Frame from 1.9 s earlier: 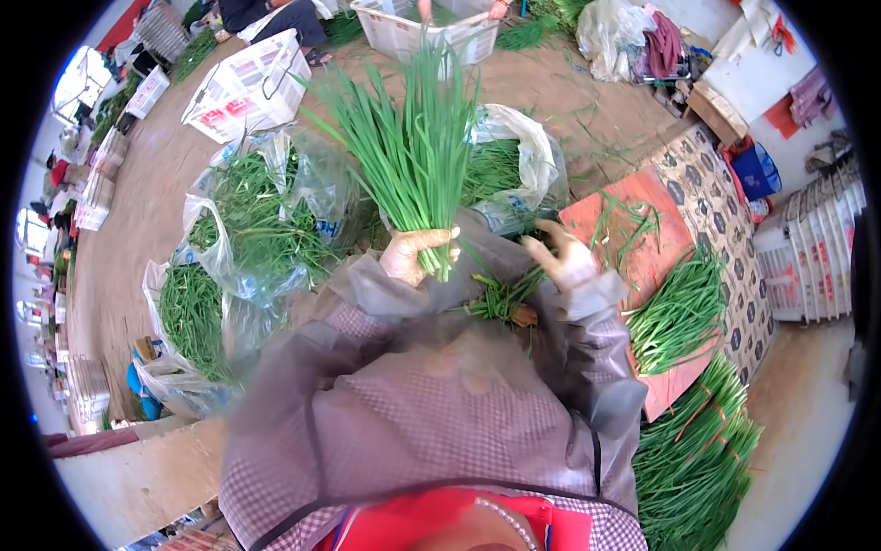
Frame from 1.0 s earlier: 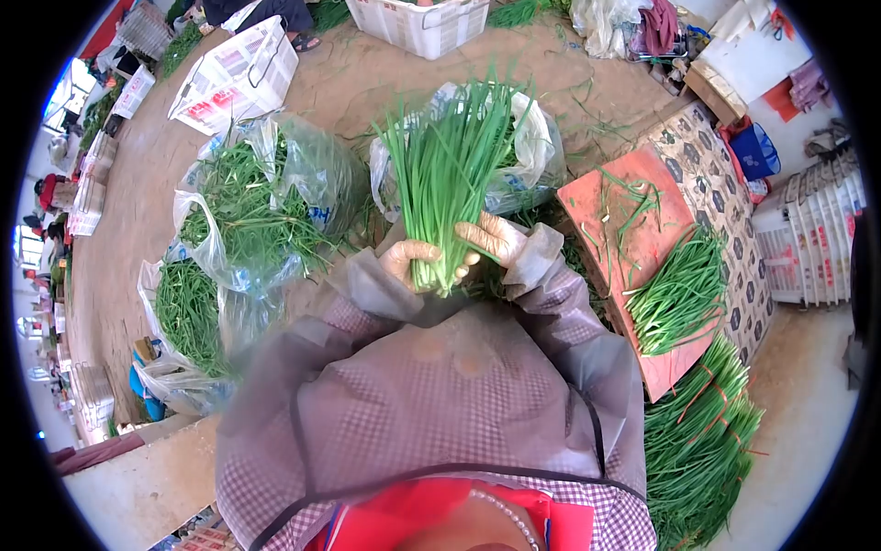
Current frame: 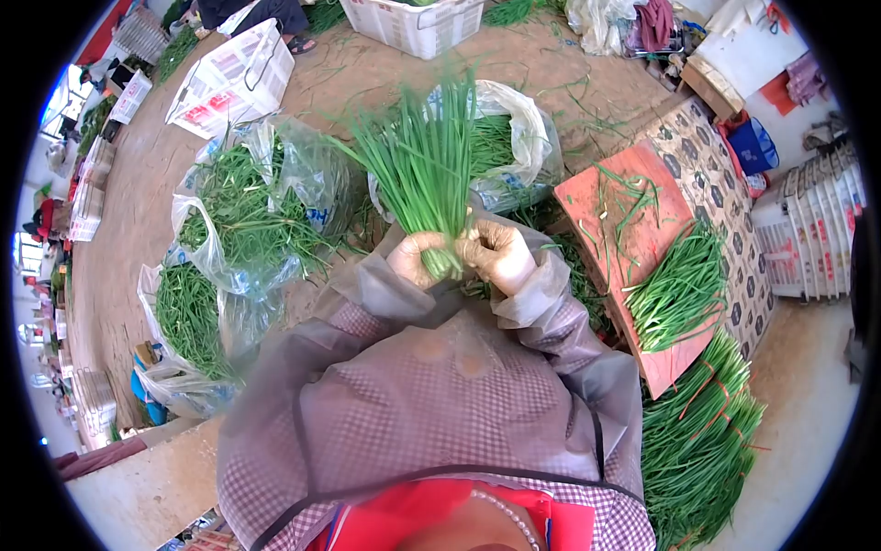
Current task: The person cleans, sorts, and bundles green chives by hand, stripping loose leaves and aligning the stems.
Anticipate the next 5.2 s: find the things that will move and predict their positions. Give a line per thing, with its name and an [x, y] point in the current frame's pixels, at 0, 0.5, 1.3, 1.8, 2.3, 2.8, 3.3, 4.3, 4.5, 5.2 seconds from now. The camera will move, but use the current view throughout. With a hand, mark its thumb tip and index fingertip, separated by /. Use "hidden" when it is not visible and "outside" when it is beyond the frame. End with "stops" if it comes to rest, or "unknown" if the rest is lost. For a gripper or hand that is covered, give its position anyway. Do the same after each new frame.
bunch of green chives: [424, 172] [421, 164] [406, 172] [401, 154] [436, 156] [445, 162] [447, 166] [448, 157] stops
left hand: [446, 235]/[468, 212] [449, 243]/[465, 221] [432, 222]/[452, 200] [434, 234]/[451, 193] [448, 262]/[462, 237] [451, 269]/[466, 239] [452, 261]/[472, 228] [436, 261]/[469, 226] stops
right hand: [457, 240]/[460, 249] [455, 227]/[478, 201] [493, 230]/[484, 226] [537, 217]/[531, 197] [432, 186]/[427, 154] [469, 138]/[481, 139] [492, 181]/[485, 163] [600, 99]/[582, 116] [553, 147]/[549, 128] [516, 142]/[518, 151]

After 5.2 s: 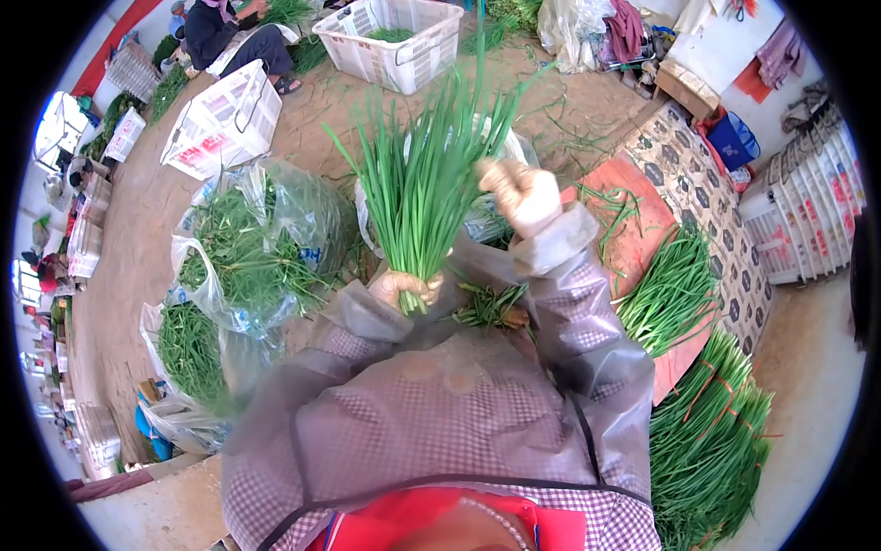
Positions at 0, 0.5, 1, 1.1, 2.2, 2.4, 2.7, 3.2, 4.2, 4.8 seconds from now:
bunch of green chives: [418, 193] [399, 191] [393, 185] [391, 186] [387, 190] [384, 191] [380, 199] [365, 191] [410, 164] [462, 137]
left hand: [422, 288]/[448, 253] [410, 272]/[438, 234] [416, 269]/[434, 252] [415, 268]/[433, 248] [428, 270]/[438, 251] [428, 269]/[437, 249] [414, 258]/[434, 238] [401, 262]/[413, 220] [396, 271]/[403, 245] [341, 178]/[350, 134]
right hand: [482, 173]/[487, 181] [503, 171]/[494, 182] [436, 230]/[439, 240] [449, 226]/[451, 239] [422, 214]/[435, 205] [425, 214]/[429, 214] [438, 226]/[439, 216] [525, 242]/[529, 250] [535, 176]/[542, 184] [488, 281]/[500, 272]

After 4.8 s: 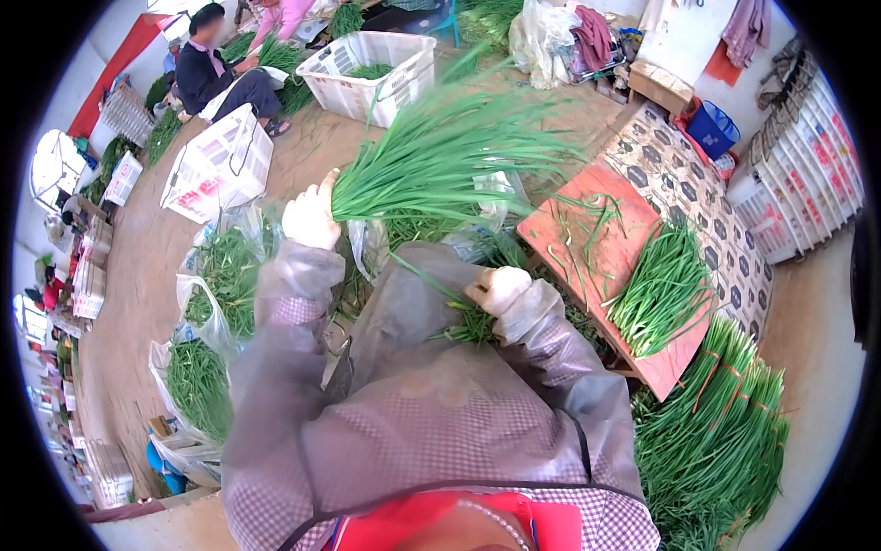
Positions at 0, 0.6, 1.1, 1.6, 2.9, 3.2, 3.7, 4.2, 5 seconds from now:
bunch of green chives: [434, 163] [455, 159] [471, 168] [468, 202] [451, 128] [527, 121] [557, 189] [570, 203] [712, 283]
left hand: [328, 211]/[333, 170] [330, 185]/[344, 146] [353, 181]/[369, 143] [378, 185]/[398, 154] [330, 143]/[341, 118] [439, 172]/[438, 145] [526, 262]/[547, 252] [547, 274]/[558, 261] [705, 305]/[707, 290]
right hand: [472, 294]/[483, 285] [454, 316]/[464, 319] [486, 196]/[492, 178] [523, 188]/[520, 185] [432, 340]/[417, 294] [459, 188]/[446, 178] [556, 191]/[525, 192] [580, 232]/[535, 231] [726, 267]/[716, 256]

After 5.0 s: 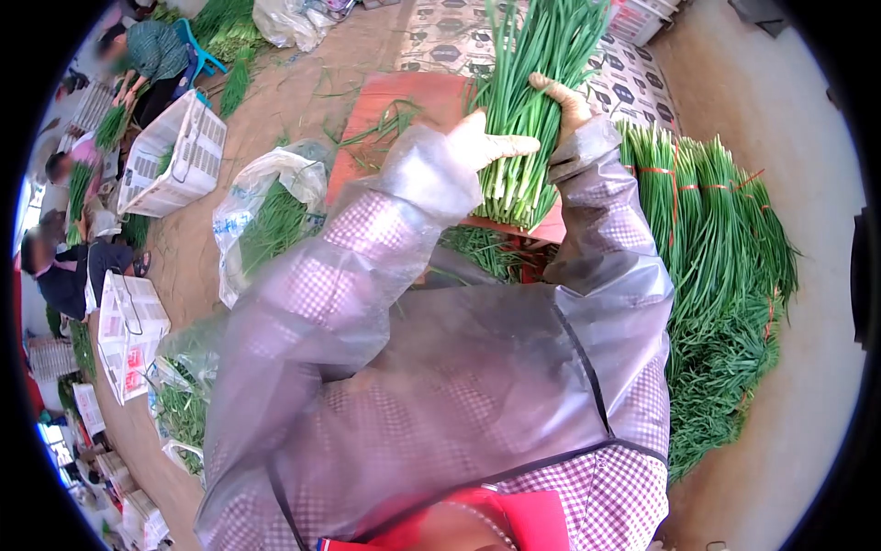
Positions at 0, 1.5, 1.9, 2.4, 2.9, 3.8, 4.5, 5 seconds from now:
bunch of green chives: [530, 110] [510, 139] [501, 128] [513, 127] [512, 128] [507, 119] stops
thin red tie: hidden [564, 188] [523, 183] [530, 179] [530, 181] [462, 140] [447, 135] [449, 135]
left hand: [533, 142]/[532, 120] [511, 187]/[453, 140] [499, 182]/[469, 140] [510, 197]/[470, 144] [510, 198]/[470, 146] [475, 182]/[468, 164] [434, 138]/[431, 137] [438, 135]/[437, 138]
right hand: [535, 79]/[516, 77] [548, 202]/[548, 212] [502, 197]/[509, 200] [532, 191]/[539, 189] [544, 190]/[538, 187] [462, 139]/[462, 134] stops

